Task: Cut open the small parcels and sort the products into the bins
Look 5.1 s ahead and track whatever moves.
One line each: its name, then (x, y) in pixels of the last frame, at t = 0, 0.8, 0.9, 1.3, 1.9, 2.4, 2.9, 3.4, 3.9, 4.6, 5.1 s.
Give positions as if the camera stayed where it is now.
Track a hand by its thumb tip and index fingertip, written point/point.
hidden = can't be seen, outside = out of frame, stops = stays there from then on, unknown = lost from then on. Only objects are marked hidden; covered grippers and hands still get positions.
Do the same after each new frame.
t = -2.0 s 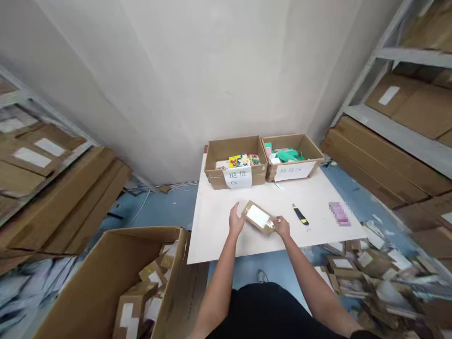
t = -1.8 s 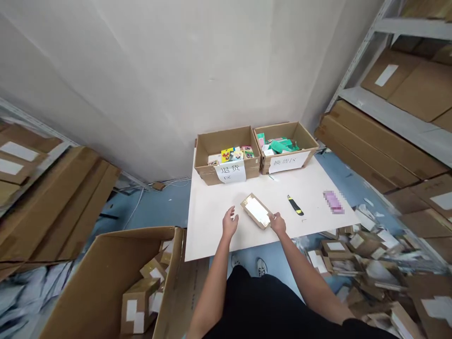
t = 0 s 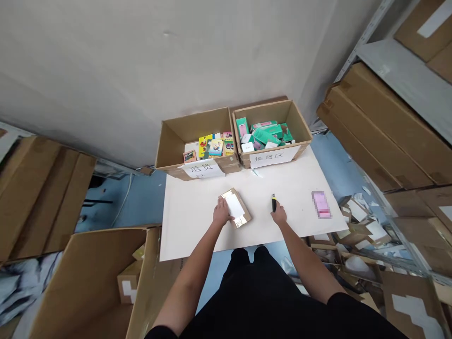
black and yellow utility knife: (274, 204) (230, 201) (229, 201) (235, 214) (245, 232) (252, 218) (264, 213) (260, 212) (258, 209) (256, 213) (253, 215)
left hand: (233, 218)/(225, 198) (235, 219)/(229, 197) (234, 219)/(229, 197) (235, 218)/(231, 197) (234, 218)/(233, 199) (228, 216)/(227, 203) (234, 216)/(234, 202) (238, 210)/(234, 199) (237, 211)/(235, 200) (237, 212)/(234, 200) (236, 212)/(231, 202)
right hand: (271, 212)/(276, 202) (233, 205)/(231, 196) (233, 208)/(231, 197) (240, 222)/(237, 210) (250, 243)/(246, 229) (261, 223)/(254, 213) (264, 215)/(266, 214) (255, 204)/(258, 209) (252, 202)/(255, 208) (253, 209)/(255, 214) (247, 208)/(252, 211)

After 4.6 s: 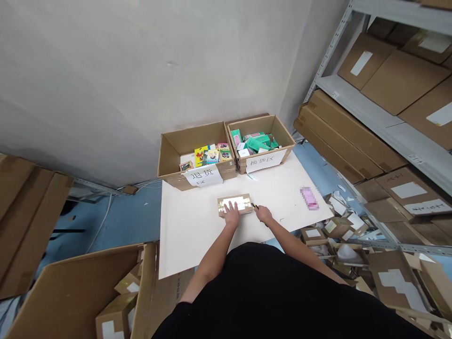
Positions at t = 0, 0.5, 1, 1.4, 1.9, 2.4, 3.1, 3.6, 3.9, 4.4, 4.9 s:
small cardboard parcel with white label: (234, 204) (232, 206) (222, 212) (222, 211) (215, 207) (215, 208) (225, 212) (222, 210) (211, 208) (217, 205) (210, 210)
black and yellow utility knife: (258, 210) (255, 212) (230, 197) (240, 213) (239, 201) (240, 208) (237, 208) (235, 209) (229, 219) (232, 213) (221, 220)
left hand: (239, 213)/(235, 202) (239, 213)/(233, 205) (224, 225)/(219, 217) (219, 228)/(223, 207) (220, 212)/(214, 206) (223, 213)/(215, 205) (230, 215)/(224, 211) (225, 223)/(215, 209) (210, 224)/(206, 213) (220, 228)/(217, 214) (212, 219)/(205, 200)
right hand: (255, 207)/(256, 212) (249, 207)/(253, 209) (224, 202)/(231, 196) (232, 218)/(240, 214) (234, 195)/(236, 200) (233, 202)/(237, 207) unknown

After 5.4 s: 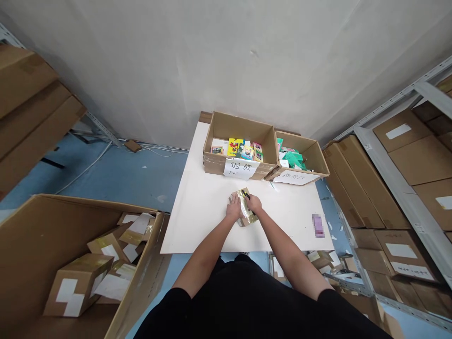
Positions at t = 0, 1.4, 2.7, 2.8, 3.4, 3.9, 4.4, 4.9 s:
small cardboard parcel with white label: (244, 207) (248, 206) (255, 205) (255, 205) (256, 205) (256, 206) (255, 206) (255, 210)
black and yellow utility knife: (248, 199) (268, 223) (279, 210) (279, 212) (281, 219) (267, 192) (273, 209) (280, 211)
left hand: (244, 217)/(241, 197) (249, 216)/(242, 199) (258, 212)/(256, 200) (258, 212)/(256, 201) (258, 209)/(255, 198) (248, 217)/(244, 209) (250, 217)/(249, 201) (258, 215)/(253, 205)
right hand: (244, 197)/(246, 200) (263, 219)/(266, 222) (274, 206)/(274, 212) (274, 208)/(274, 213) (279, 211)/(276, 217) (261, 194)/(265, 193) (263, 213)/(269, 211) (277, 203)/(275, 209)

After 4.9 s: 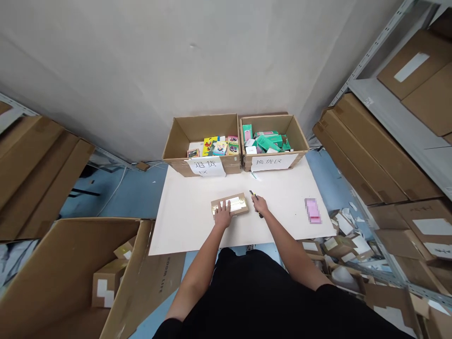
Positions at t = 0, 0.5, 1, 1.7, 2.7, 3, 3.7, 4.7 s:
small cardboard parcel with white label: (230, 206) (230, 206) (230, 206) (233, 207) (237, 213) (240, 209) (241, 208) (243, 206)
black and yellow utility knife: (256, 203) (255, 208) (259, 215) (273, 198) (275, 205) stops
white translucent wrapping bag: hidden hidden hidden hidden (242, 224) (242, 224) (242, 224) (246, 210)
left hand: (232, 211)/(229, 201) (233, 211)/(230, 201) (233, 212)/(230, 201) (229, 211)/(223, 202) (229, 212)/(228, 216) (232, 215)/(234, 214) (230, 208)/(221, 202) (241, 217)/(245, 209)
right hand: (252, 195)/(253, 202) (248, 200)/(252, 207) (250, 209)/(256, 215) (266, 201)/(267, 193) (239, 218)/(241, 207) (239, 216)/(245, 199) (252, 208)/(252, 200) (251, 202)/(247, 188)

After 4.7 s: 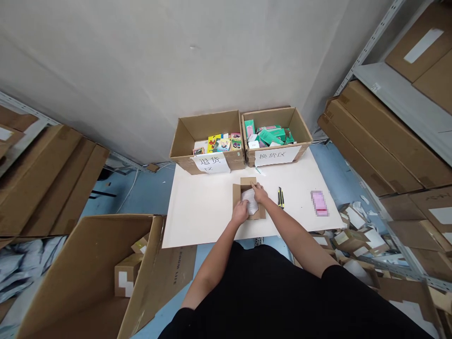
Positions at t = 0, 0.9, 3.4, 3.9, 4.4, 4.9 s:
small cardboard parcel with white label: (249, 201) (248, 204) (198, 201) stops
small pink product box with picture: hidden hidden (237, 200) (238, 199) (244, 198) (244, 173)
left hand: (247, 210)/(249, 203) (247, 224)/(241, 203) (236, 213)/(238, 207) (237, 209)/(235, 206) (242, 205)/(240, 202) (234, 185)/(234, 176)

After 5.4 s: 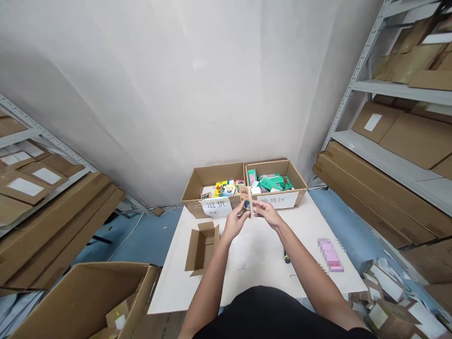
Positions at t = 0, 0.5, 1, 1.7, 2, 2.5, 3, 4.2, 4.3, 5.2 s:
small cardboard parcel with white label: (203, 248) (203, 248) (203, 248) (203, 248) (203, 248) (203, 248) (203, 248) (200, 248) (200, 253) (226, 225)
white translucent wrapping bag: (254, 247) (254, 247) (254, 247) (254, 247) (254, 247) (254, 247) (254, 247) (202, 237) (199, 241) (223, 231)
small pink product box with picture: (246, 201) (240, 198) (246, 197) (242, 199) (240, 196) (239, 190) stops
left hand: (247, 211)/(244, 201) (238, 206)/(235, 197) (236, 202)/(233, 196) (235, 205)/(234, 197) (231, 202)/(229, 194) (225, 205)/(226, 201) (246, 278)/(247, 268) (203, 269)/(206, 263) (202, 276)/(205, 268) (219, 252)/(221, 247)
right hand: (252, 208)/(248, 200) (249, 205)/(248, 196) (251, 201)/(251, 196) (249, 203)/(249, 197) (247, 199)/(246, 193) (252, 199)/(252, 197) (275, 269)/(272, 255) (213, 241)/(212, 240) (207, 250)/(207, 250) (234, 257)/(233, 256)

